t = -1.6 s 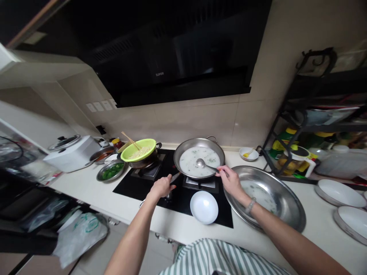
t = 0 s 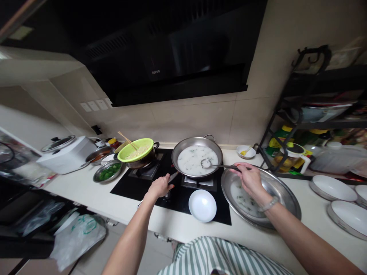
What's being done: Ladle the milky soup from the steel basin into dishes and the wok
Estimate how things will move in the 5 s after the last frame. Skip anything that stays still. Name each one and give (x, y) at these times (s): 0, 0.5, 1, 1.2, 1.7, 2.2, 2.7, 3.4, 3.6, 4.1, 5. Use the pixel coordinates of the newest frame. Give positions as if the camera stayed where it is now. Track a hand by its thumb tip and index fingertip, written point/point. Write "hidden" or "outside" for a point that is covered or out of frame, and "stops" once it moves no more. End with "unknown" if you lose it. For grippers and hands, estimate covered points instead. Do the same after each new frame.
steel ladle with dark handle: (218, 166) (224, 165) (261, 186) (260, 192) (256, 174) (215, 164) (215, 165) (220, 164) stops
right hand: (236, 163)/(239, 166) (246, 163)/(250, 166) (287, 190)/(287, 190) (275, 209)/(273, 203) (285, 182)/(288, 184) (225, 167)/(223, 167) (230, 162)/(228, 164) (233, 163)/(232, 164) (233, 163)/(232, 164) (234, 163)/(235, 165) (236, 164)/(238, 167)

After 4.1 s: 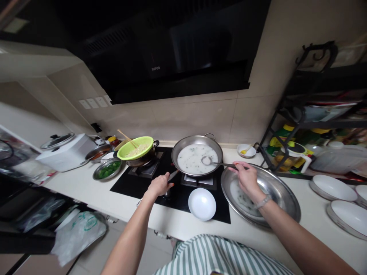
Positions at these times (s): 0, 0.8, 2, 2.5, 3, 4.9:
steel ladle with dark handle: (218, 163) (219, 165) (262, 192) (223, 167) (210, 167) (260, 182)
right hand: (235, 162)/(235, 164) (236, 163)/(238, 166) (277, 216)/(275, 207) (243, 172)/(239, 170) (223, 165)/(220, 165) (285, 186)/(284, 186)

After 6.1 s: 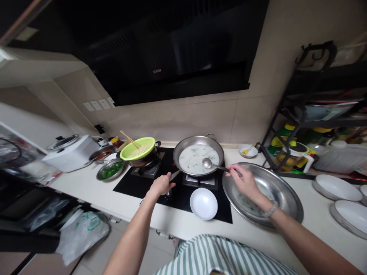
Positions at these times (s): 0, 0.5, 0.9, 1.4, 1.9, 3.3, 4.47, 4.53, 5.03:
steel ladle with dark handle: (218, 167) (217, 167) (219, 166) (223, 167) (268, 192) (209, 166) (218, 168) (218, 168) (221, 168)
right hand: (231, 170)/(227, 170) (234, 163)/(234, 165) (237, 163)/(237, 165) (244, 164)/(247, 167) (293, 200)/(291, 199) (221, 166)/(220, 166) (236, 168)/(237, 170) (236, 168)/(237, 170) (245, 170)/(248, 172)

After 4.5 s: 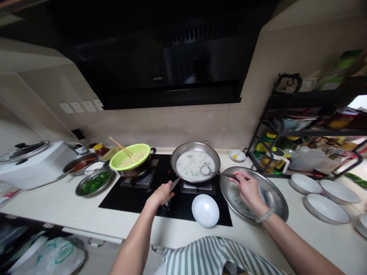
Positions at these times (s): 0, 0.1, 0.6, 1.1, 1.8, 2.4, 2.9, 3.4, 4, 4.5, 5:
steel ladle with dark handle: (218, 173) (219, 173) (223, 173) (260, 186) (259, 183) (210, 172) (215, 173) (218, 173) (230, 173) (270, 196) (246, 173)
right hand: (236, 173)/(236, 175) (236, 173)/(236, 174) (245, 174)/(247, 176) (286, 196)/(282, 195) (286, 197)/(289, 197) (219, 177)/(218, 176) (231, 171)/(233, 174) (234, 172)/(234, 174) (255, 177)/(258, 178) (288, 205)/(285, 202) (272, 185)/(267, 182)

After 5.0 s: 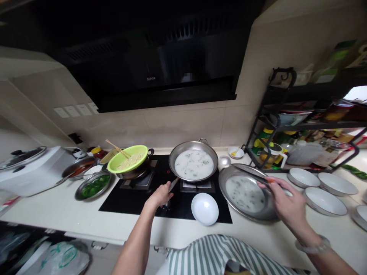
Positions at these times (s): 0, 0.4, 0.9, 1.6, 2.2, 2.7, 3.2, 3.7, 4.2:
steel ladle with dark handle: (243, 170) (210, 172) (211, 173) (213, 170) (216, 170) (226, 168) (237, 172) (250, 177) (212, 171)
right hand: (269, 181)/(264, 179) (223, 176)/(221, 176) (226, 171)/(226, 173) (226, 169)/(225, 169) (232, 168)/(232, 171) (249, 169)/(252, 170) unknown

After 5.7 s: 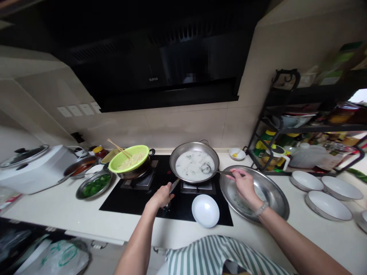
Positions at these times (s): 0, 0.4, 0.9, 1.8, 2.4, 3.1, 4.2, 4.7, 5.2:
steel ladle with dark handle: (218, 172) (218, 173) (241, 173) (234, 172) (211, 174) (216, 174) (253, 180) (260, 190) hidden
right hand: (232, 170)/(232, 171) (234, 171)/(234, 173) (267, 175)/(269, 178) (252, 177)/(248, 176) (224, 172)/(221, 174) (231, 172)/(231, 174) (281, 185)/(282, 187) (274, 213)/(269, 207) unknown

